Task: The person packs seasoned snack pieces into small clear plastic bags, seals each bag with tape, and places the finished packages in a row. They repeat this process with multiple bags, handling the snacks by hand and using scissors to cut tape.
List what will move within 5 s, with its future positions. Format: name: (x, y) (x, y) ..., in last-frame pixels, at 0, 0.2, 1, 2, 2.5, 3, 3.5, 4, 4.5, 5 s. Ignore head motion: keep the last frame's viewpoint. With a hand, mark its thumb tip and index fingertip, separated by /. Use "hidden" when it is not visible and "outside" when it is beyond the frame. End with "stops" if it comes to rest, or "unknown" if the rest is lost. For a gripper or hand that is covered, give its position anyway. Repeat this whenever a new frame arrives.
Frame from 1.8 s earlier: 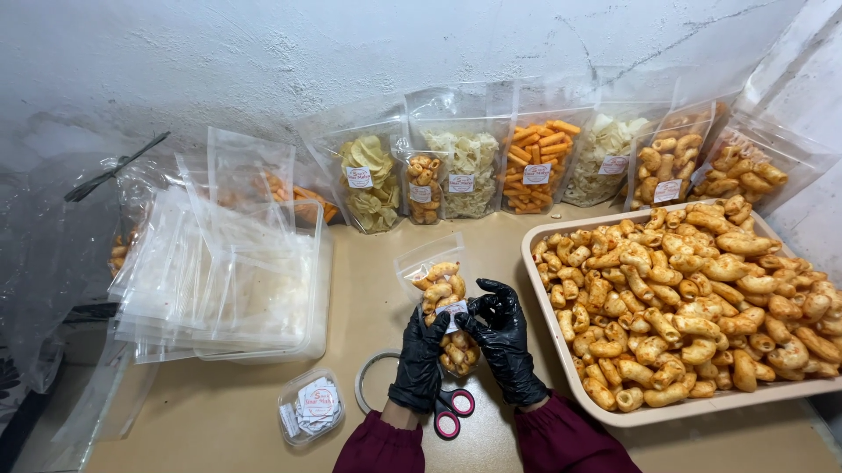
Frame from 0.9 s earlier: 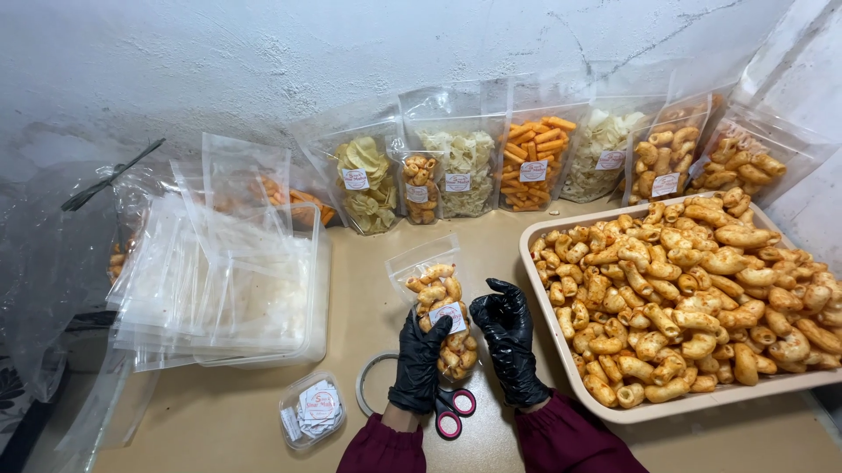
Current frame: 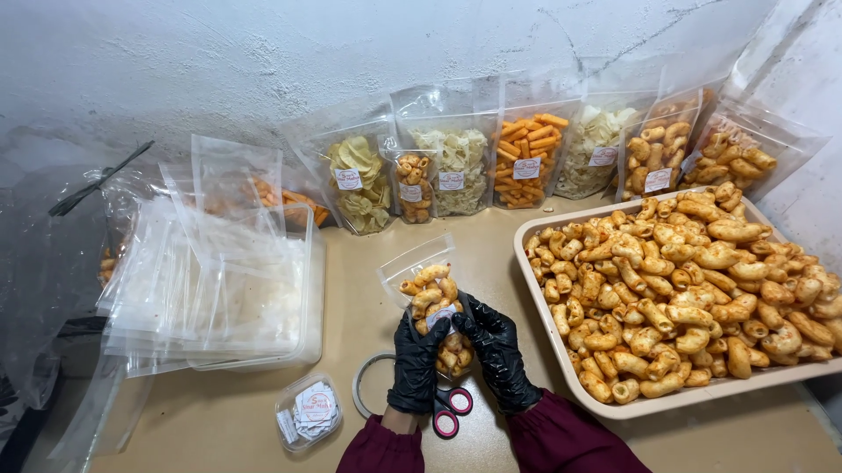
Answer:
small labeled bag of macaroni snacks: (435, 306) (434, 306) (439, 313) (429, 310) (433, 310) (451, 307) stops
left hand: (447, 319)/(434, 295) (449, 319)/(436, 294) (451, 322)/(440, 300) (445, 319)/(434, 295) (447, 318)/(437, 293) (430, 313)/(435, 299) (447, 322)/(431, 315) (427, 317)/(429, 310) (437, 319)/(433, 315) (435, 317)/(432, 321)
right hand: (455, 320)/(454, 291) (455, 321)/(455, 291) (464, 314)/(452, 298) (456, 318)/(453, 296) (453, 316)/(441, 299) (473, 306)/(456, 294) stops

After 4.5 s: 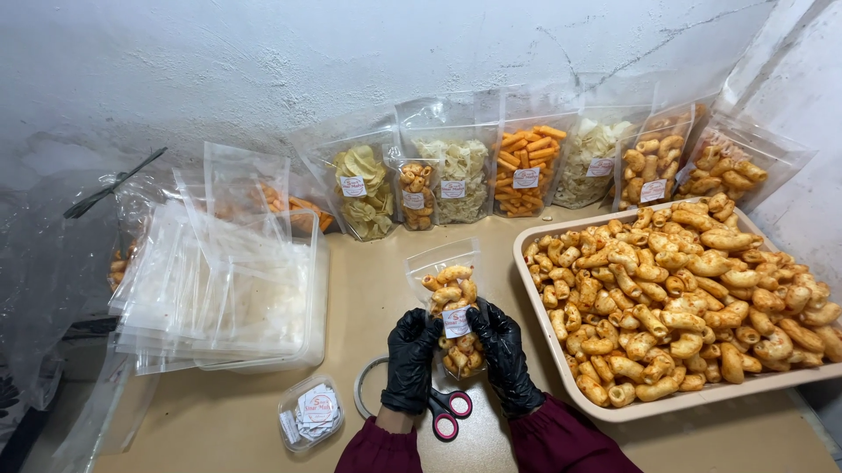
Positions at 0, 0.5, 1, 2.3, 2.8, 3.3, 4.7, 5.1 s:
small labeled bag of macaroni snacks: (453, 311) (454, 312) (455, 312) (438, 315) (438, 317) (438, 315) (455, 224) (609, 143)
left hand: (437, 323)/(433, 320) (436, 322)/(432, 325) (446, 332)/(432, 320) (446, 326)/(432, 301) (446, 326)/(434, 303) (448, 326)/(433, 302) (474, 277)/(457, 245) (619, 194)/(601, 160)
right hand: (469, 312)/(460, 297) (470, 312)/(462, 299) (470, 311)/(460, 298) (495, 343)/(474, 321) (467, 329)/(456, 304) (462, 325)/(456, 304) (501, 281)/(509, 242) (646, 145)/(656, 117)

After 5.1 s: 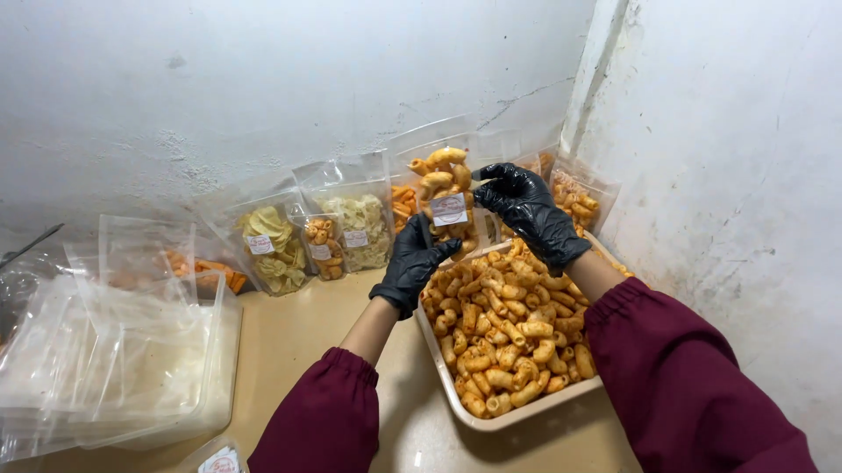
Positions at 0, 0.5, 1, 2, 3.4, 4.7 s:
small labeled bag of macaroni snacks: (445, 194) (477, 207) (459, 215) (456, 206) (459, 210) (467, 217)
left hand: (466, 240)/(446, 209) (475, 229)/(456, 205) (467, 227)/(460, 223) (472, 218)/(455, 222) (475, 226)/(454, 227) (474, 236)/(450, 233)
right hand: (472, 194)/(476, 168) (494, 206)/(501, 208) (475, 220)/(484, 213) (459, 213)/(456, 192) (482, 218)/(485, 184) (508, 197)/(507, 202)

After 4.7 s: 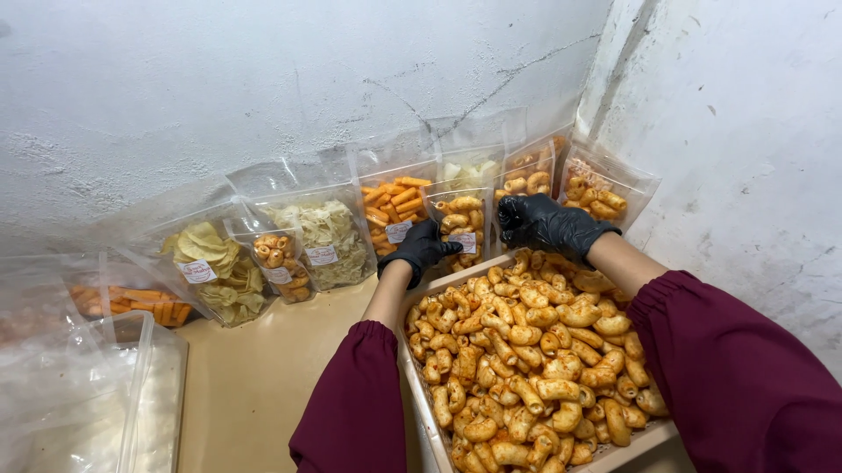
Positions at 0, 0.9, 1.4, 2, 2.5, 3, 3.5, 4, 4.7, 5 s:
small labeled bag of macaroni snacks: (460, 229) (465, 260) stops
small unlabeled clear plastic bag: hidden hidden outside outside outside (287, 420) (275, 434) (305, 417) (307, 411) (302, 408)
left hand: (467, 248)/(441, 244) (355, 292)/(355, 283) outside outside outside/(209, 452) (361, 434)/(293, 365) (352, 413)/(290, 377) (348, 425)/(321, 380) (303, 423)/(275, 378) (310, 450)/(239, 374)
right hand: (507, 206)/(505, 211) (435, 281)/(431, 259) outside/(139, 469) outside (255, 458)/(235, 410) (365, 404)/(361, 365) (346, 416)/(347, 394) (336, 422)/(349, 385) (353, 411)/(349, 390) (359, 409)/(352, 383)

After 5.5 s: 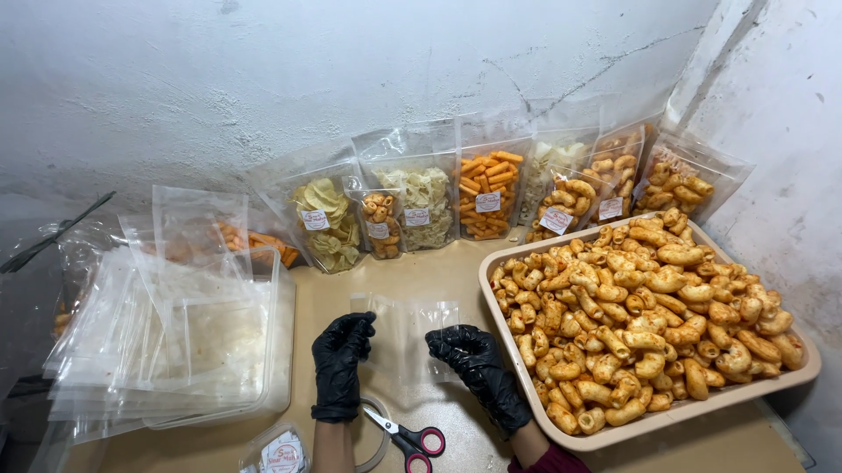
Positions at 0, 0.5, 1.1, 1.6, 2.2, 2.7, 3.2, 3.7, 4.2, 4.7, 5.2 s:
small unlabeled clear plastic bag: (405, 336) (416, 322) (424, 346) (421, 357) (395, 364) (421, 366) (430, 367) stops
seasoned macaroni snack piece: hidden hidden hidden hidden hidden hidden hidden hidden hidden (500, 348) (457, 372)
left hand: (361, 329)/(369, 316) (446, 357)/(391, 291) (450, 356)/(435, 307) (462, 358)/(438, 311) (429, 346)/(418, 312) (476, 362)/(457, 329) (484, 375)/(459, 321) stops
right hand: (434, 349)/(431, 335) (452, 325)/(445, 314) (442, 344)/(446, 330) (442, 349)/(438, 345) (424, 376)/(420, 346) (547, 379)/(521, 339) (525, 345)/(517, 317) (490, 361)/(477, 350) (543, 377)/(518, 337) (514, 355)/(501, 341) (548, 375)/(533, 342)

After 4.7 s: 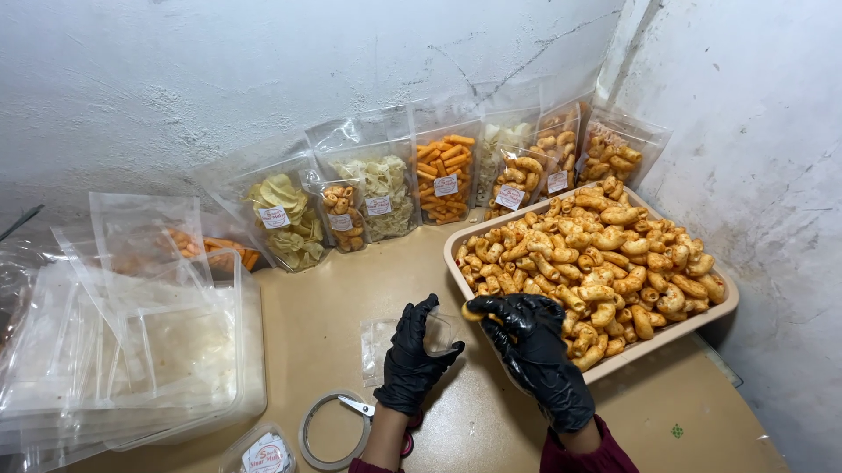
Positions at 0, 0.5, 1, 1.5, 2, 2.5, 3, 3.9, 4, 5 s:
seasoned macaroni snack piece: (471, 313) (432, 347) (430, 346) hidden hidden hidden hidden hidden hidden hidden
right hand: (484, 318)/(471, 306) (517, 335)/(500, 306) (498, 321)/(491, 295) (460, 345)/(440, 328) (528, 310)/(501, 266) (506, 299)/(501, 286) (454, 331)/(451, 319) (508, 317)/(478, 280) (506, 317)/(476, 281) (459, 328)/(461, 311)

